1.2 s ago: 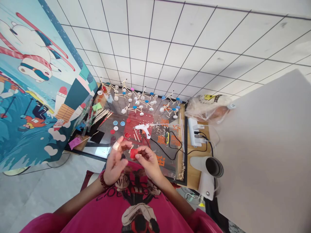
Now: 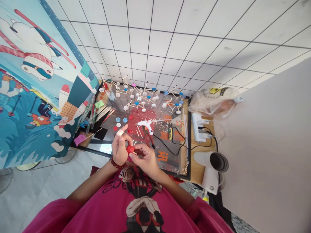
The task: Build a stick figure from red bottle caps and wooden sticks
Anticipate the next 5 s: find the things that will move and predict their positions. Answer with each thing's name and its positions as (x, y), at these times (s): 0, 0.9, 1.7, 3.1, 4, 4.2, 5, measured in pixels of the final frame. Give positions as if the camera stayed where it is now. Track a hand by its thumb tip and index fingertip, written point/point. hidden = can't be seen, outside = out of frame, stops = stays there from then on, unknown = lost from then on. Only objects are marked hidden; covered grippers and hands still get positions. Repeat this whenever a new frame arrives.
red bottle cap pair on a wooden stick: (130, 150) (128, 149) (127, 150) (135, 150) (142, 143) (145, 146) (137, 145)
left hand: (121, 137)/(130, 128) (119, 141)/(126, 128) (121, 141)/(128, 128) (130, 132)/(138, 133) (141, 143)/(138, 133) (144, 147)/(140, 133) (127, 124)/(142, 122)
right hand: (130, 155)/(131, 151) (127, 153)/(131, 151) (126, 156)/(129, 152) (140, 155)/(136, 146) (142, 153)/(147, 147) (149, 149)/(147, 150) (141, 151)/(140, 156)

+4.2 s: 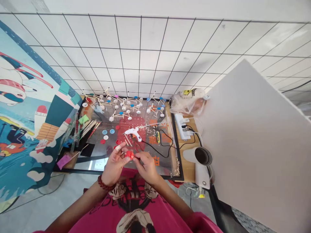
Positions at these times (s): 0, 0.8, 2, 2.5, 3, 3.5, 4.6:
red bottle cap pair on a wooden stick: (130, 155) (120, 155) (120, 162) (120, 162) (118, 163) (119, 163) (125, 156)
left hand: (128, 155)/(124, 143) (107, 137)/(122, 131) (106, 143)/(128, 138) (108, 145)/(127, 140) (107, 146)/(125, 141) (109, 147)/(125, 142) (127, 160)/(120, 139)
right hand: (134, 157)/(133, 158) (125, 160)/(126, 166) (126, 168)/(125, 174) (125, 169)/(125, 175) (123, 168)/(125, 176) (123, 168)/(125, 176) (130, 164)/(127, 149)

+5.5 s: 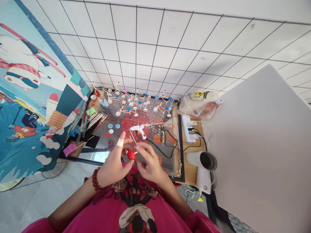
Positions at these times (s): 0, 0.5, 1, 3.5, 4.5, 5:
left hand: (131, 157)/(124, 131) (127, 144)/(129, 130) (128, 139)/(136, 136) (122, 136)/(130, 138) (123, 135)/(133, 140) (123, 136)/(135, 140)
right hand: (139, 159)/(135, 148) (128, 159)/(133, 152) (125, 159)/(129, 157) (128, 158)/(126, 152) (128, 160)/(128, 149) (129, 160)/(128, 155)

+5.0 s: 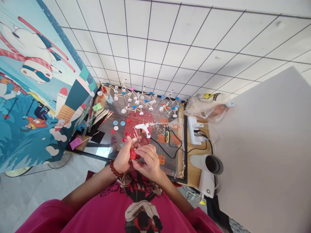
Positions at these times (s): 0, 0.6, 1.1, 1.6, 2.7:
left hand: (129, 134)/(141, 139) (119, 138)/(130, 130) (119, 137)/(130, 130) (125, 141)/(127, 130) (136, 152)/(128, 133)
right hand: (134, 158)/(134, 153) (131, 161)/(134, 153) (130, 161)/(131, 154) (135, 154)/(139, 150) (137, 155)/(140, 147)

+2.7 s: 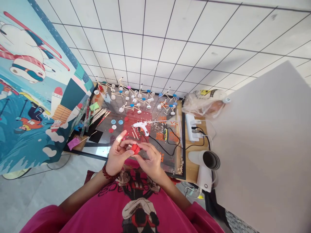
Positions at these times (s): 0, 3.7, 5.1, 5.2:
red bottle cap pair on a wooden stick: (135, 149) (134, 138) (131, 152) (129, 152)
left hand: (133, 151)/(125, 131) (85, 154)/(84, 153) (120, 143)/(125, 132) (122, 141)/(130, 131)
right hand: (135, 153)/(137, 146) (133, 140)/(134, 134) (131, 159)/(133, 149) (128, 161)/(131, 151)

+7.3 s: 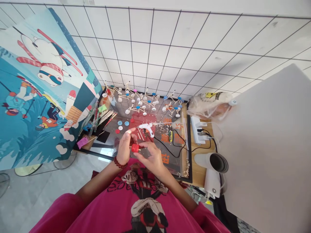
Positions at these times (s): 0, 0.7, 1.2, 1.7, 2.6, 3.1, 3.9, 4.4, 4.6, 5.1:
red bottle cap pair on a wooden stick: (135, 148) (138, 144) (137, 144) (133, 121) hidden hidden (136, 120) (125, 139) (134, 148) (137, 149)
right hand: (136, 153)/(138, 146) (139, 148)/(137, 140) (139, 145)/(137, 143) (141, 148)/(139, 146) (150, 133)/(152, 131) (153, 129)/(154, 125) (140, 127)/(136, 121) (125, 143)/(124, 136) (133, 153)/(133, 147) (139, 160)/(141, 145)

